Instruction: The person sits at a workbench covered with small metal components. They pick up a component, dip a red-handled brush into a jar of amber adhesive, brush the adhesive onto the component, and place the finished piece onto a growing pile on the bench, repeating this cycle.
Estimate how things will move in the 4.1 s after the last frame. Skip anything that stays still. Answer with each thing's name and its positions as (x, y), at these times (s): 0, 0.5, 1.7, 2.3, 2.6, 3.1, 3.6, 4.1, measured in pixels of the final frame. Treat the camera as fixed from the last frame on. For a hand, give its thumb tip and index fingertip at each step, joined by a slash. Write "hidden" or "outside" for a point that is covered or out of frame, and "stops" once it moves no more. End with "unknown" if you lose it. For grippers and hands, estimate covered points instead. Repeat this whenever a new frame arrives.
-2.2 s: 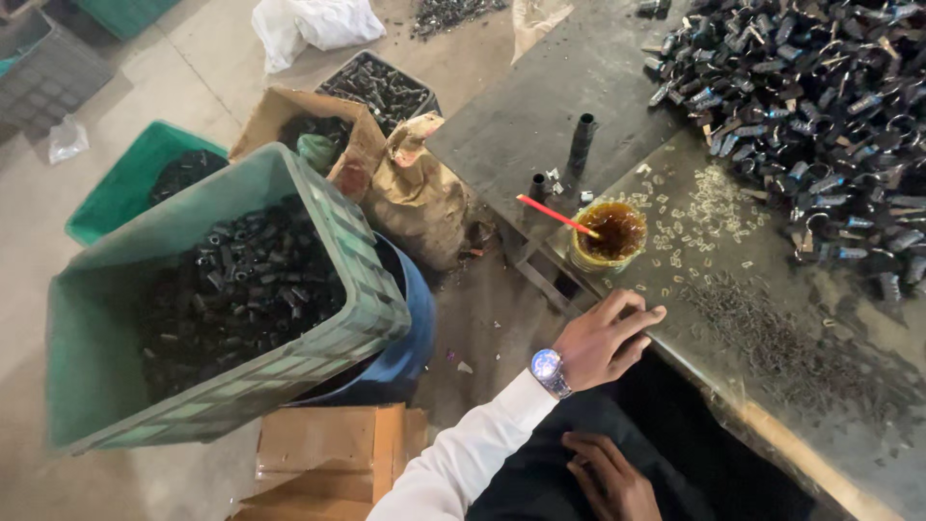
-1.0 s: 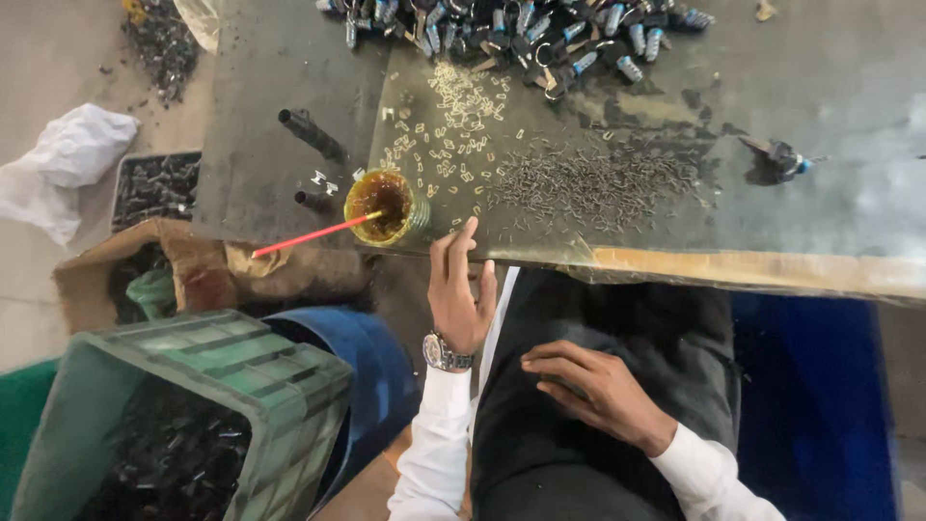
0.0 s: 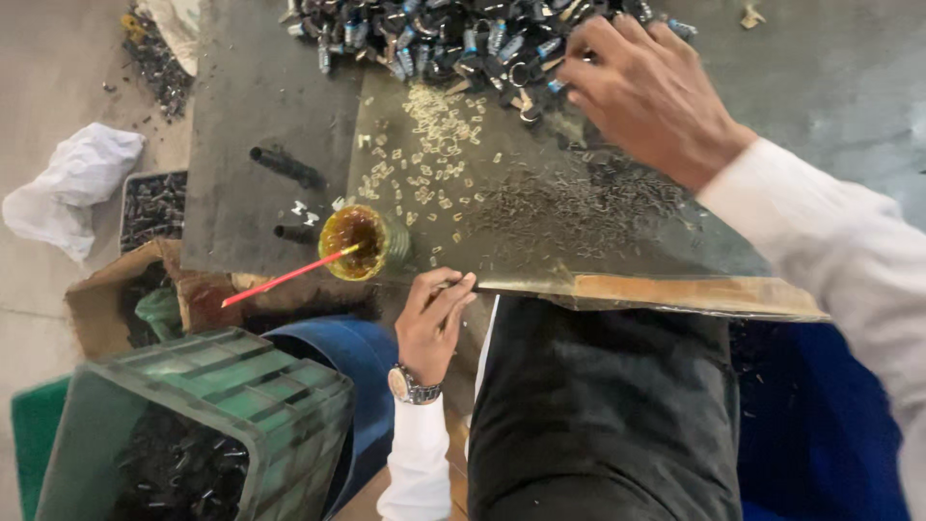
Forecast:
lock cylinder with keys: (558, 82) (565, 87) (624, 370) (628, 368) (627, 368) (622, 382) (623, 373) (578, 381)
left hand: (467, 295)/(469, 277) (472, 295)/(476, 283) (606, 375)/(605, 358) (611, 367)/(608, 355) (611, 369)/(610, 356) (612, 386)/(610, 364) (525, 341)/(521, 328) (273, 289)/(269, 278)
right hand: (566, 95)/(565, 80) (557, 72)/(551, 55) (617, 394)/(632, 382) (641, 375)/(619, 380) (637, 375)/(618, 380) (626, 400)/(630, 392) (626, 390)/(623, 377) (588, 400)/(581, 380)

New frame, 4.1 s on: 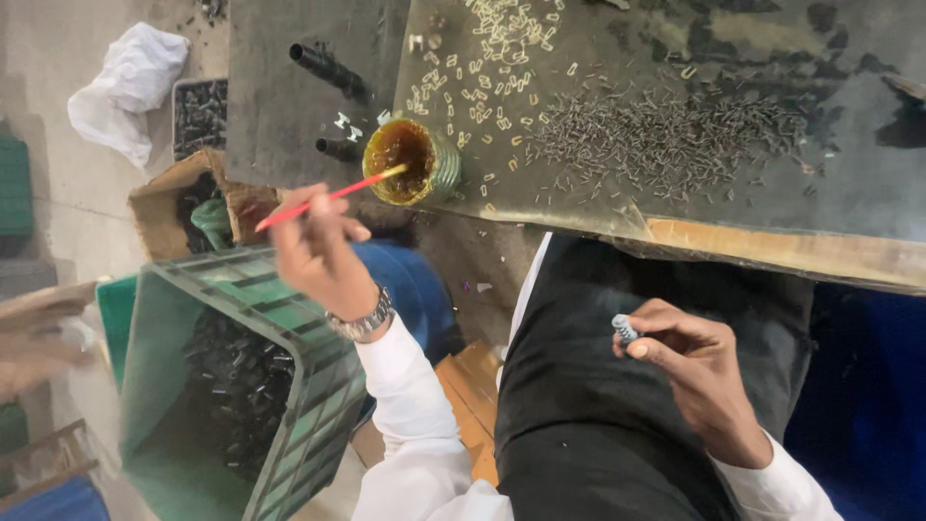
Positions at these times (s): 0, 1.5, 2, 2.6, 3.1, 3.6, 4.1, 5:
red-handled brush: (330, 197) (426, 257) (351, 193) stops
lock cylinder with keys: (625, 330) (694, 310) hidden hidden hidden hidden hidden hidden
lock cylinder with keys: hidden hidden outside outside outside outside (785, 341) (725, 320)
left hand: (310, 202)/(306, 190) (378, 279)/(384, 263) (503, 260)/(495, 242) (647, 21)/outside outside (765, 5)/outside (714, 282)/(733, 260) (705, 297)/(717, 285)
right hand: (632, 350)/(627, 328) (704, 336)/(699, 324) (872, 335)/outside (704, 328)/(717, 297) (685, 323)/(687, 303) (744, 335)/(759, 301) (764, 343)/(738, 297) (723, 336)/(719, 319)

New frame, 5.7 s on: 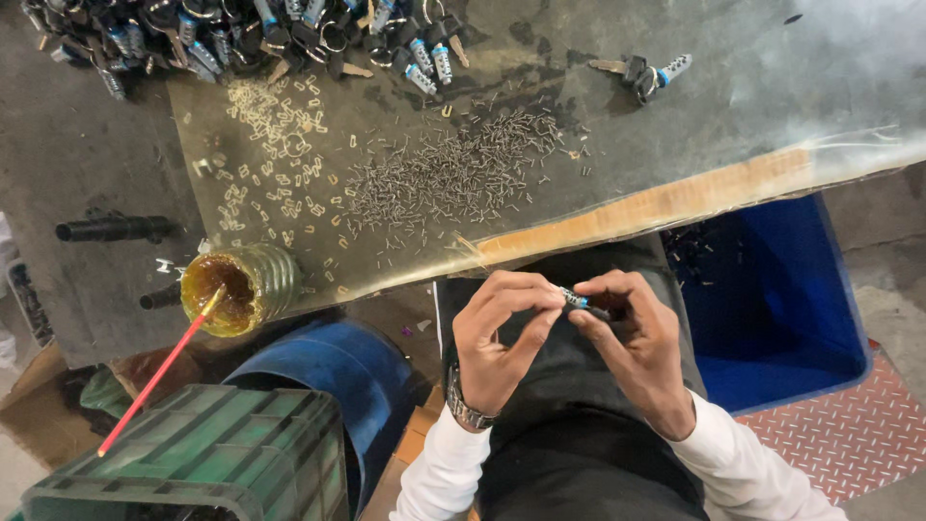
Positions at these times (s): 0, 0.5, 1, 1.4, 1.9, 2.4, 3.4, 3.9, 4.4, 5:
red-handled brush: (162, 370) (162, 370) (162, 370) (162, 370) (162, 370) (162, 370) (162, 370) (162, 370) (162, 370) (162, 348)
lock cylinder with keys: (576, 301) (567, 301) (554, 298) (527, 311) (508, 291) (506, 298) (523, 299) (524, 303) (515, 309) (507, 325)
left hand: (552, 311)/(552, 298) (546, 301)/(543, 289) (536, 303)/(533, 292) (507, 300)/(515, 290) (483, 290)/(484, 277) (484, 291)/(482, 279) (502, 294)/(507, 286) (502, 297)/(502, 292) (494, 303)/(495, 302) (201, 338)/(176, 331)
right hand: (576, 315)/(585, 291) (573, 312)/(583, 294) (582, 315)/(574, 305) (559, 331)/(553, 321) (805, 421)/(910, 360) outside (535, 326)/(538, 295) (536, 317)/(534, 292) (529, 307)/(521, 287) (522, 321)/(508, 296)

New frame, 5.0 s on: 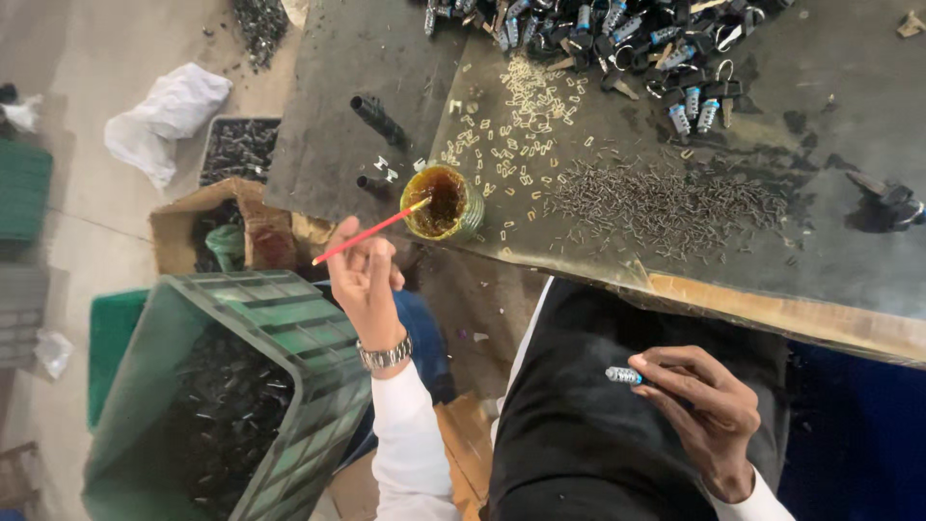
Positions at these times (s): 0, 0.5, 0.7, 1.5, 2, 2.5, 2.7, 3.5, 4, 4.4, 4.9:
red-handled brush: (372, 232) (393, 291) (481, 312) (544, 316) (527, 310) (377, 218) stops
lock cylinder with keys: (627, 376) (604, 356) (604, 352) (637, 363) (646, 371) (819, 411) hidden hidden hidden hidden hidden
lock cylinder with keys: (679, 119) (679, 119) (679, 119) (679, 119) (679, 119) (679, 119) (679, 119) (679, 119) (661, 112) (674, 235) (688, 373)
left hand: (376, 242)/(363, 228) (371, 297)/(375, 288) (446, 311)/(451, 308) (510, 310)/(513, 308) (482, 307)/(484, 305) (366, 298)/(336, 290) (533, 271)/(537, 256) (527, 282)/(528, 266) (543, 286)/(542, 277) (548, 309)/(545, 300) (644, 360)/(643, 349)
right hand: (640, 381)/(643, 352) (617, 370)/(628, 344) (617, 369)/(634, 345) (647, 380)/(663, 367) (665, 388)/(679, 377) (826, 425)/(844, 422) (893, 416)/(921, 403) (698, 323)/(700, 296) (661, 104)/(625, 108) unknown

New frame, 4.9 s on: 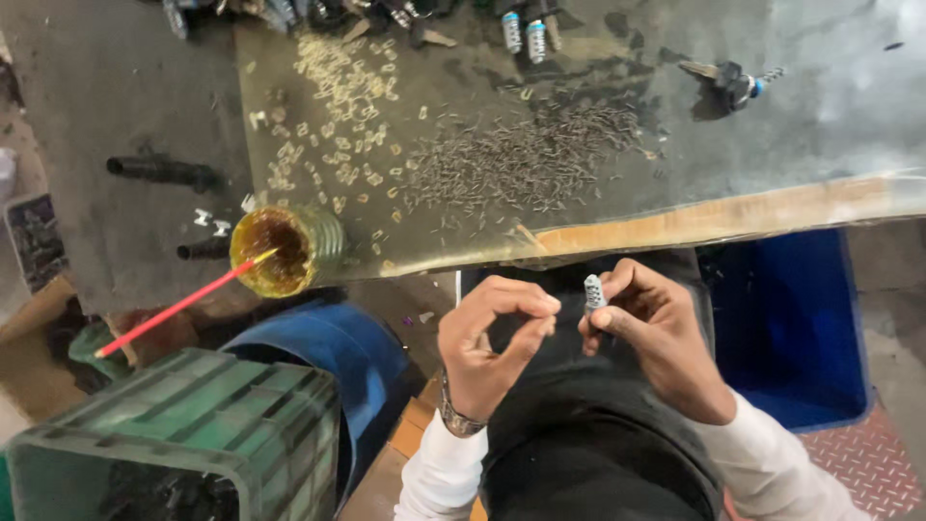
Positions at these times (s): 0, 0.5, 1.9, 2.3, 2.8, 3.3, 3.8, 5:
red-handled brush: (185, 304) (185, 304) (185, 304) (178, 296) (288, 351) (449, 333) (445, 333) (186, 302)
lock cylinder with keys: (595, 294) (576, 303) (575, 306) (551, 328) (527, 317) (541, 309) (542, 310) hidden
left hand: (542, 315)/(537, 307) (561, 305)/(555, 293) (337, 321)/(316, 310) (186, 295)/(159, 277) (227, 386)/(250, 359) (402, 344)/(406, 329) (408, 339)/(415, 328) (438, 228)/(434, 203)
right hand: (592, 312)/(603, 303) (574, 325)/(588, 312) (584, 319)/(588, 316) (561, 337)/(562, 332) (540, 331)/(534, 320) (555, 323)/(561, 317) (557, 322)/(563, 317) (675, 276)/(678, 263)

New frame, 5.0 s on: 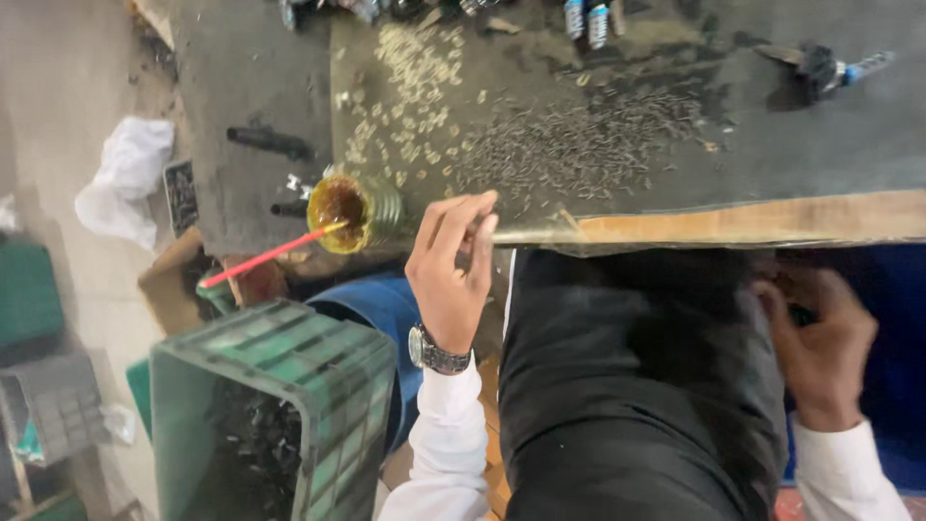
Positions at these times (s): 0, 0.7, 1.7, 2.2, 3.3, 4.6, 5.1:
lock cylinder with keys: (574, 19) (566, 44) (670, 317) (662, 293) (638, 313) (625, 335) (589, 339)
left hand: (495, 209)/(494, 184) (573, 27)/(572, 19) (636, 252)/(625, 194) (616, 283)/(616, 273) (627, 313)/(624, 301) (613, 341)/(611, 322) (280, 260)/(265, 251)
right hand: (761, 285)/(767, 272) (628, 323)/(626, 305) (677, 321)/(646, 334) (670, 307)/(639, 319) (626, 341)/(641, 330) (623, 356)/(640, 335) (604, 351)/(594, 334)

